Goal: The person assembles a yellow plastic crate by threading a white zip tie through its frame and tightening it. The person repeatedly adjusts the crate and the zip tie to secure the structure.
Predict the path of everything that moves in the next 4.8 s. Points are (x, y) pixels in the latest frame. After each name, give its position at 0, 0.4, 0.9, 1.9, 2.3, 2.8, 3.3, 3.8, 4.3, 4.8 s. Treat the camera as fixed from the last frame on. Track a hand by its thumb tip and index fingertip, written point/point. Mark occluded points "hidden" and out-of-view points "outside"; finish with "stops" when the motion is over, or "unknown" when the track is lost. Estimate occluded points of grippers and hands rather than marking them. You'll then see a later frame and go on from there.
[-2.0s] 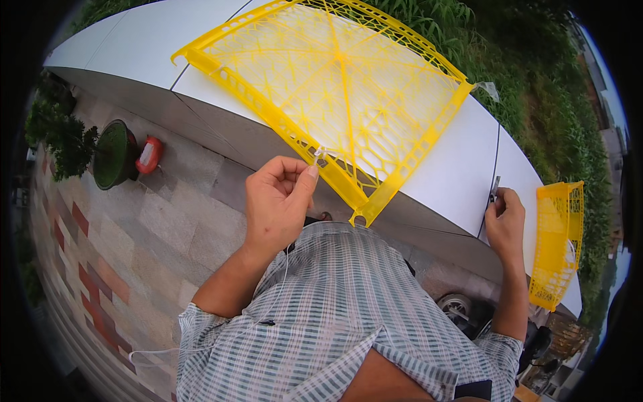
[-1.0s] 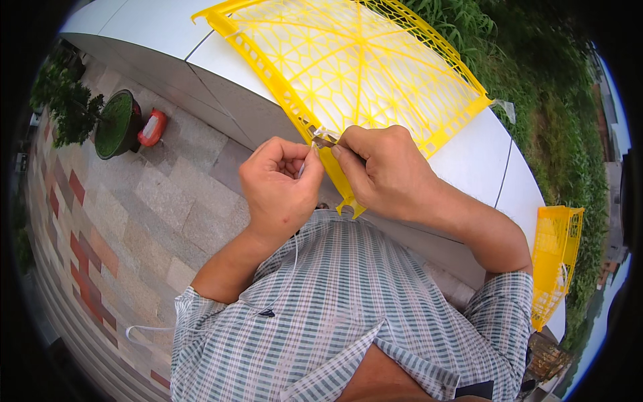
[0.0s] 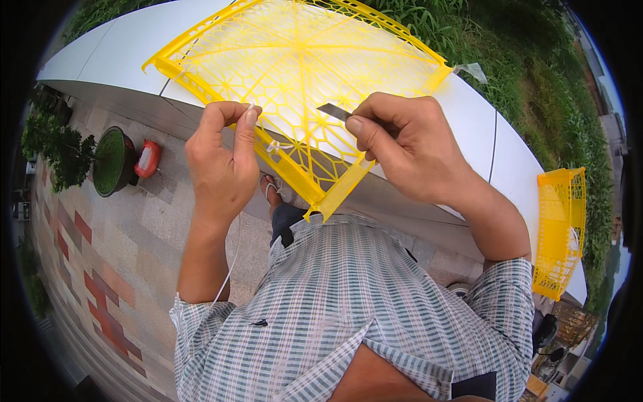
yellow plastic crate panel: (301, 70) (301, 70) (301, 70) (295, 58) (303, 48) (321, 45) (321, 44) (310, 49) (311, 56) (315, 53)
small black-handled knife: (347, 117) (509, 165) (514, 191) stops
white zip tie: (228, 273) (241, 284) (263, 294) (470, 202) (397, 168) (403, 167) (409, 166) (394, 178) (456, 173) (438, 164)
left hand: (250, 111)/(246, 111) (248, 139)/(247, 133) (440, 202)/(455, 201) (330, 159)/(333, 140) (274, 141)/(281, 123) (291, 122)/(290, 115) (307, 126)/(299, 124) (340, 175)/(338, 142) (322, 177)/(337, 140) (310, 171)/(337, 146)
right hand: (352, 124)/(356, 133) (508, 169)/(511, 171) (469, 215)/(471, 189) (465, 173)/(477, 165) (385, 142)/(406, 135) (380, 121)/(398, 121) (394, 141)/(371, 119) (365, 156)/(350, 139) (419, 146)/(429, 149) (409, 159)/(411, 159)

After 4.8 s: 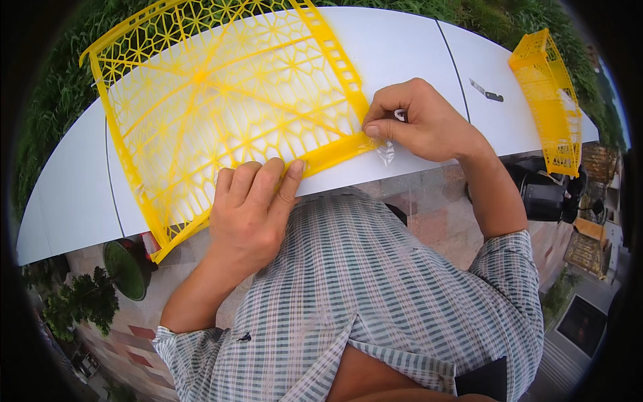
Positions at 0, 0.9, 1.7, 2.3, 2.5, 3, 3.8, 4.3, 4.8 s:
yellow plastic crate panel: (213, 95) (234, 98) (224, 106) (225, 114) (224, 117) (225, 119) (226, 124) (235, 110) (237, 106)
white zip tie: (402, 116) (399, 211) (461, 117) (405, 176) (430, 139) (386, 162) (371, 161) (429, 191) (379, 194)
left hand: (288, 198)/(296, 164) (289, 207)/(293, 184) (297, 201)/(297, 181) (304, 201)/(294, 182) (306, 205)/(294, 188) (303, 200)/(296, 190) (313, 201)/(307, 185) (297, 191)/(302, 173) (295, 183)/(294, 173)
right hand: (371, 129)/(373, 125) (385, 192)/(376, 162) (401, 111)/(412, 102) (382, 245)/(360, 167) (368, 215)/(371, 153) (362, 242)/(361, 149) (328, 181)/(340, 160) (391, 215)/(385, 155) (366, 225)/(365, 185)

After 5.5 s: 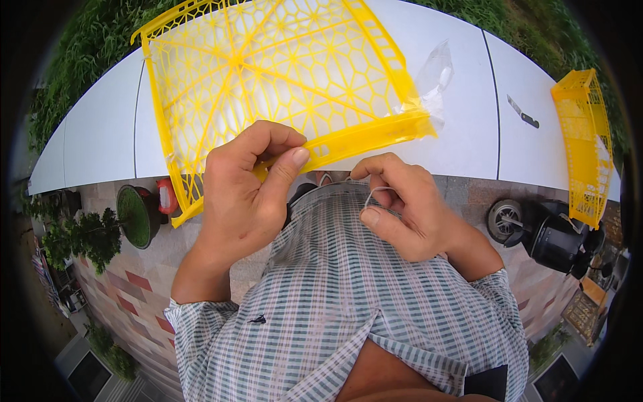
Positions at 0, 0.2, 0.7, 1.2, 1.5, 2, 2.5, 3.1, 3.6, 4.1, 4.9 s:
yellow plastic crate panel: (249, 75) (246, 73) (237, 73) (236, 76) (238, 74) (241, 74) (246, 73) (246, 73) (244, 73) (243, 75) (250, 89)
white zip tie: (376, 191) (379, 168) (386, 221) (388, 215) (379, 205) (370, 211) (368, 213) (369, 175) (363, 179) (374, 189) (371, 201)
left hand: (298, 152)/(296, 148) (292, 154)/(291, 143) (294, 155)/(294, 141) (296, 162)/(293, 148) (297, 156)/(289, 126) (301, 155)/(309, 130) (305, 157)/(313, 142) (318, 152)/(311, 123) (319, 163)/(312, 123) (319, 163)/(306, 115) (317, 189)/(308, 142)
right hand: (372, 206)/(358, 183) (373, 177)/(363, 168) (375, 166)/(365, 169) (351, 143)/(349, 149) (339, 148)/(335, 147) (341, 146)/(326, 149) (341, 141)/(324, 148) (356, 165)/(361, 166) (341, 163)/(350, 165) (360, 173)/(365, 171) (356, 182)/(370, 196)

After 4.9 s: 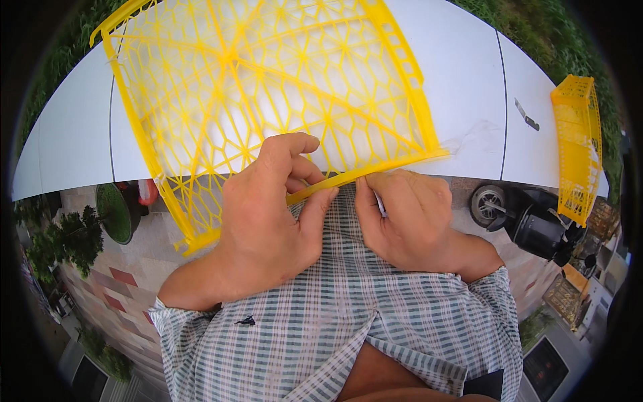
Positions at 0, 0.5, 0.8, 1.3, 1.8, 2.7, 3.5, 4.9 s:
yellow plastic crate panel: (243, 75) (201, 96) (192, 95) (204, 113) (212, 113) (203, 107) (210, 110) (219, 105)
white zip tie: (380, 204) (382, 172) (326, 121) (329, 178) (339, 173) (350, 165) hidden (401, 211)
left hand: (321, 190)/(314, 140) (327, 237)/(310, 238) (331, 226)/(323, 215) (280, 197)/(287, 147) (318, 198)/(301, 165) (293, 188)/(292, 156) (284, 191)/(290, 165) (267, 182)/(262, 161)
right hand: (363, 182)/(380, 200) (353, 154)/(368, 158) (356, 125)/(367, 129) (348, 186)/(354, 189) (354, 190)/(355, 187) (325, 187)/(339, 169) (310, 196)/(315, 181) (290, 162)/(292, 155)

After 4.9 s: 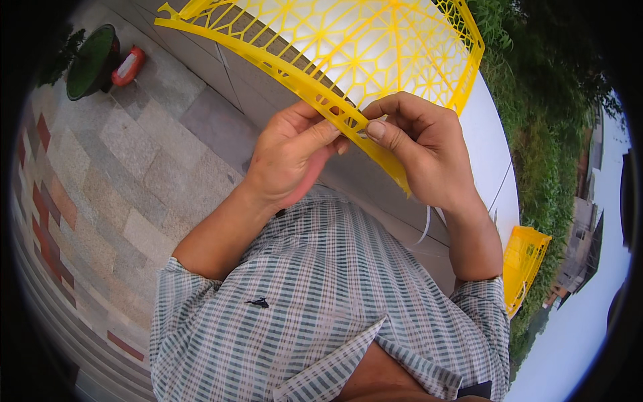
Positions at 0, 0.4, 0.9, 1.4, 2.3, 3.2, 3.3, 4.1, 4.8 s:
yellow plastic crate panel: (377, 40) (381, 24) (384, 24) (375, 22) (356, 11) (388, 16) stops
white zip tie: (426, 221) (407, 223) (390, 215) (396, 212) hidden (413, 191) (413, 192) (415, 179) outside
left hand: (331, 122)/(350, 103) (337, 126)/(351, 103) (337, 128)/(353, 110) (342, 128)/(356, 114) (355, 86)/(364, 111) (366, 81)/(378, 83) (366, 83)/(378, 84) (381, 88)/(382, 85) (387, 85)/(394, 84)
right hand: (368, 125)/(367, 123) (365, 121)/(372, 131) (364, 128)/(372, 134) (365, 128)/(371, 130) (357, 132)/(374, 121) (385, 97)/(399, 91) (387, 95)/(401, 89) (406, 108)/(397, 100) (383, 100)/(379, 96)

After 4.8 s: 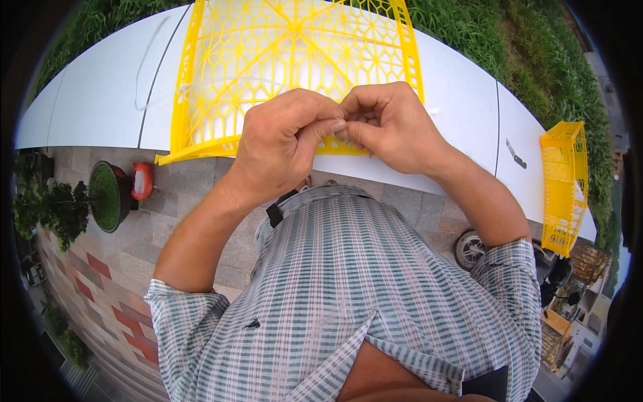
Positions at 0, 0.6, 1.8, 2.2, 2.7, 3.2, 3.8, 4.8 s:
white zip tie: (226, 80) (239, 63) (356, 57) (349, 55) (374, 62) (375, 55) (382, 61) (386, 65)
left hand: (331, 119)/(335, 117) (331, 121)/(332, 116) (322, 126)/(327, 118) (322, 121)/(326, 118) (332, 116)/(329, 109) (332, 123)/(332, 118) (328, 143)/(334, 128) (333, 142)/(339, 126)
right hand: (340, 129)/(336, 126) (331, 133)/(330, 126) (346, 106)/(350, 104) (350, 120)/(356, 117) (355, 113)/(360, 113) (354, 104)/(360, 105) (356, 103)/(360, 106) (364, 110)/(369, 110)

